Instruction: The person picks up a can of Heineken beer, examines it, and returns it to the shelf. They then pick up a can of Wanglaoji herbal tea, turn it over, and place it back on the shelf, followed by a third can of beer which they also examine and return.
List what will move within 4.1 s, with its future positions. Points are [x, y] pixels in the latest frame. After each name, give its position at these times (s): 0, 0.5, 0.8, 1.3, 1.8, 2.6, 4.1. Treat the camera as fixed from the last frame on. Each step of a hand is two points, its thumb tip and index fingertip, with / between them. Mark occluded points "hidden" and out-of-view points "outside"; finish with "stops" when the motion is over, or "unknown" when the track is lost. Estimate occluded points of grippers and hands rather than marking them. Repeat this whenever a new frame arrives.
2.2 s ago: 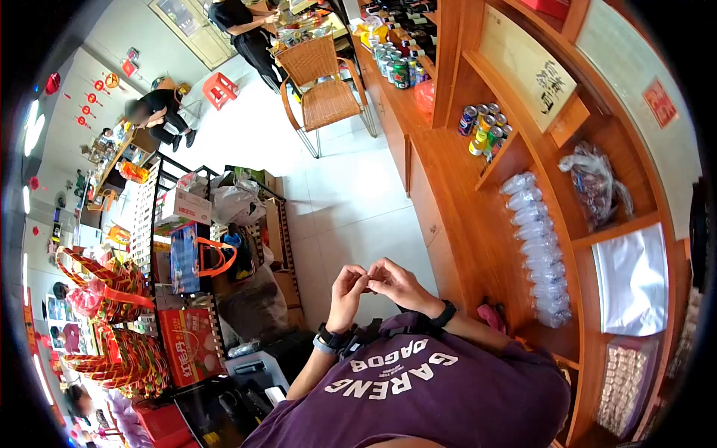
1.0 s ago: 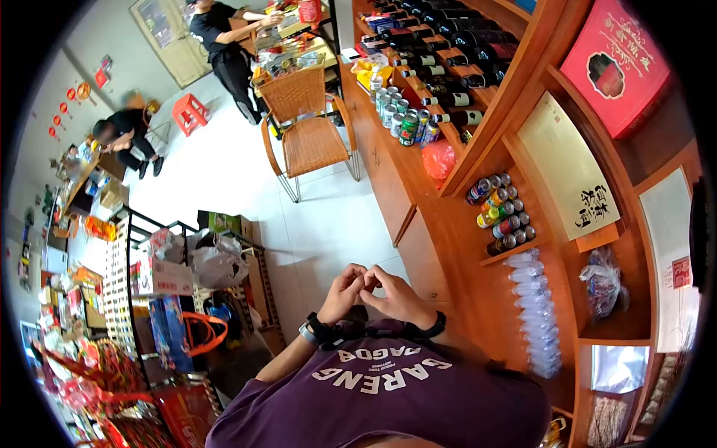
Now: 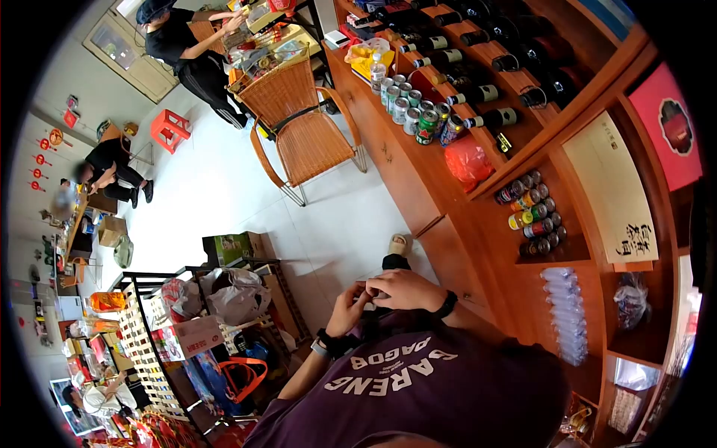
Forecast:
green Heineken beer can: [427, 127] [427, 127] [427, 127] [427, 127] [426, 127] [415, 147] [467, 293]
left hand: [370, 288]/[372, 285] [395, 187]/[398, 182] [426, 161]/[424, 161] [429, 123]/[430, 117] [431, 122]/[431, 107] [422, 133]/[428, 122] [485, 295]/[500, 292]
right hand: [375, 299]/[377, 289] [487, 191]/[443, 140] [608, 210]/[582, 112] [570, 116]/[523, 48] [461, 129]/[456, 128] [448, 137]/[458, 139] [488, 302]/[492, 294]

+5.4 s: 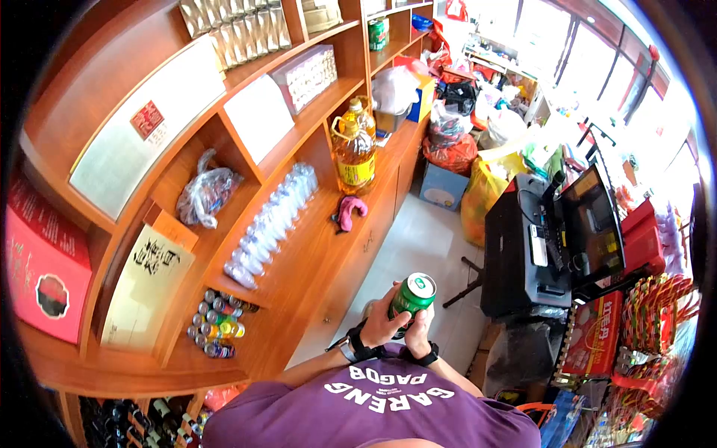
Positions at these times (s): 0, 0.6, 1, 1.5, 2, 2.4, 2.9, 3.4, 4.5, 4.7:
green Heineken beer can: [411, 302] [387, 218] [395, 198] [431, 168] [470, 139] [467, 133] [444, 105] [413, 77] [411, 41] [390, 34]
left hand: [412, 312]/[406, 282] [389, 226]/[386, 215] [395, 208]/[395, 204] [429, 178]/[426, 175] [475, 152]/[466, 145] [467, 143]/[462, 140] [448, 113]/[439, 110] [425, 94]/[415, 90] [420, 50]/[410, 48] [398, 41]/[387, 42]
right hand: [423, 309]/[411, 279] [395, 221]/[395, 209] [400, 202]/[401, 194] [434, 171]/[431, 167] [473, 143]/[467, 143] [468, 136]/[463, 136] [445, 110]/[443, 108] [416, 77]/[409, 78] [419, 43]/[411, 38] [403, 43]/[399, 34]

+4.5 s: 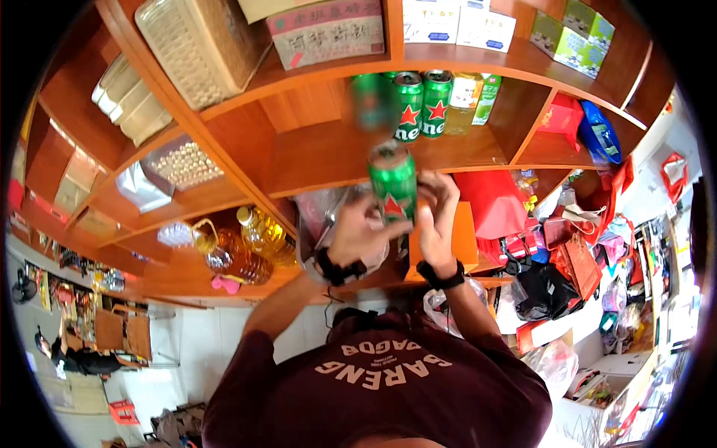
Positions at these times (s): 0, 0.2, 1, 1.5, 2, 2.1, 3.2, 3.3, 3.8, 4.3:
green Heineken beer can: [393, 185] [371, 131] [370, 108] [370, 108] [370, 108] [371, 109] [372, 115] stops
left hand: [407, 221]/[399, 194] [389, 157]/[375, 141] [389, 128]/[376, 116] [386, 128]/[369, 116] [390, 131]/[370, 120] [388, 130]/[369, 119] [345, 209]/[322, 189] [349, 210]/[326, 189] [343, 246]/[326, 225] [328, 262]/[308, 235]
right hand: [418, 204]/[434, 169] [401, 170]/[423, 138] [398, 151]/[415, 118] [414, 140]/[440, 115] [417, 135]/[443, 110] [415, 136]/[441, 110] [452, 121]/[475, 101] [451, 124]/[472, 105] [430, 211]/[439, 190] [337, 285]/[335, 262]

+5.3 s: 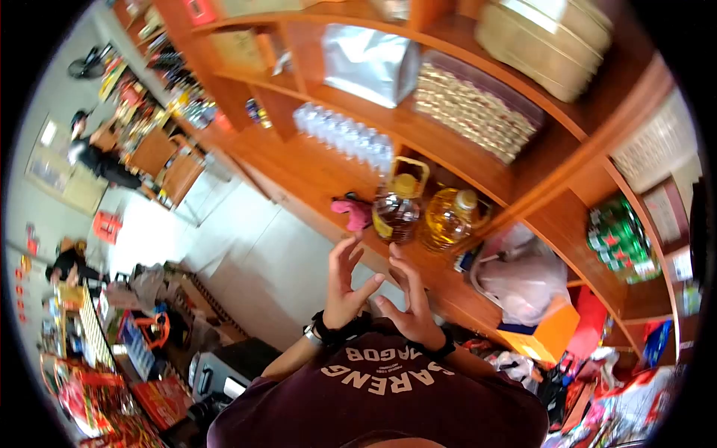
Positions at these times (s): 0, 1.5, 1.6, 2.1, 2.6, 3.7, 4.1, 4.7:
left hand: [379, 273]/[353, 234] [197, 213]/[194, 235] [198, 211]/[194, 232] [185, 189]/[181, 206] [169, 204]/[166, 217] [147, 206]/[143, 218] [151, 191]/[147, 203] [148, 148]/[142, 157]
right hand: [378, 296]/[389, 258] [196, 233]/[216, 231] [194, 227]/[213, 227] [182, 202]/[196, 210] [163, 209]/[176, 214] [139, 218]/[149, 218] [147, 200]/[155, 199] [178, 145]/[180, 138]

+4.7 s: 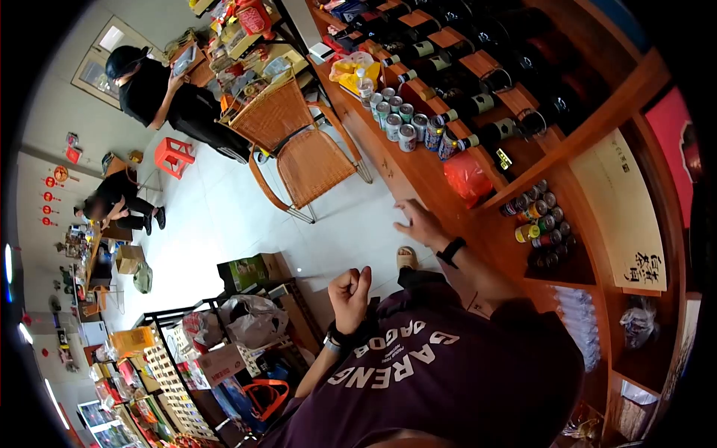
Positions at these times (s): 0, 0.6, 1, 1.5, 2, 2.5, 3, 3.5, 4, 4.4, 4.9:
blue and yellow drink can: [447, 144] [432, 128] [430, 132] [404, 172] [340, 199] [337, 217] [366, 253] [426, 346] [461, 412] [462, 441] outside
left hand: [367, 266]/[350, 289] [313, 221]/[300, 242] [297, 204]/[283, 224] [348, 207]/[338, 201] [345, 224]/[351, 193] [334, 251]/[346, 231] [353, 284]/[373, 260] [405, 366]/[432, 341] [437, 424]/[464, 406] [442, 445]/[467, 438] outside
right hand: [396, 221]/[398, 202] [422, 133]/[439, 112] [426, 133]/[435, 117] [404, 176]/[411, 152] [333, 210]/[346, 171] [309, 217]/[331, 193] [336, 251]/[370, 232] [415, 348]/[449, 341] [462, 422]/[483, 418] outside outside

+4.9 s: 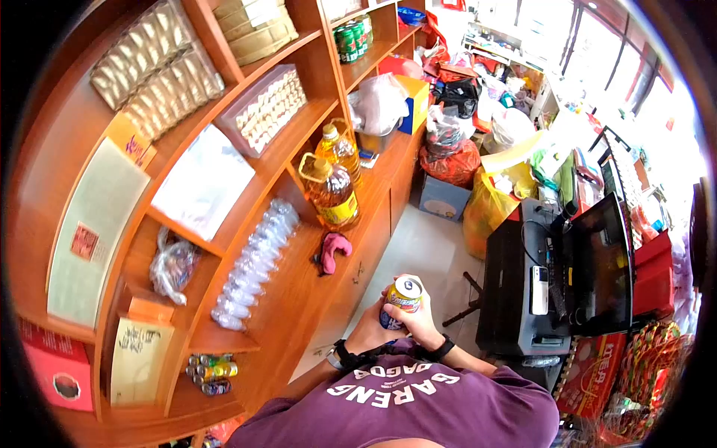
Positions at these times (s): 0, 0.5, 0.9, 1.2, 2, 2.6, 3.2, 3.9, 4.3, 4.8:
blue and yellow drink can: [400, 302] [407, 253] [419, 237] [433, 213] [445, 145] [416, 88] [368, 50] [324, 56] stops
left hand: [408, 326]/[403, 295] [410, 281]/[409, 253] [419, 263]/[421, 242] [433, 238]/[431, 220] [456, 161]/[442, 152] [427, 102]/[409, 91] [381, 58]/[360, 55] [331, 52]/[312, 54] stops
right hand: [385, 304]/[396, 279] [390, 252]/[402, 230] [405, 230]/[420, 213] [420, 202]/[431, 191] [439, 139]/[438, 132] [409, 87]/[406, 76] [377, 50]/[359, 40] [359, 56]/[356, 51] [359, 57]/[358, 55] [360, 59]/[359, 57]

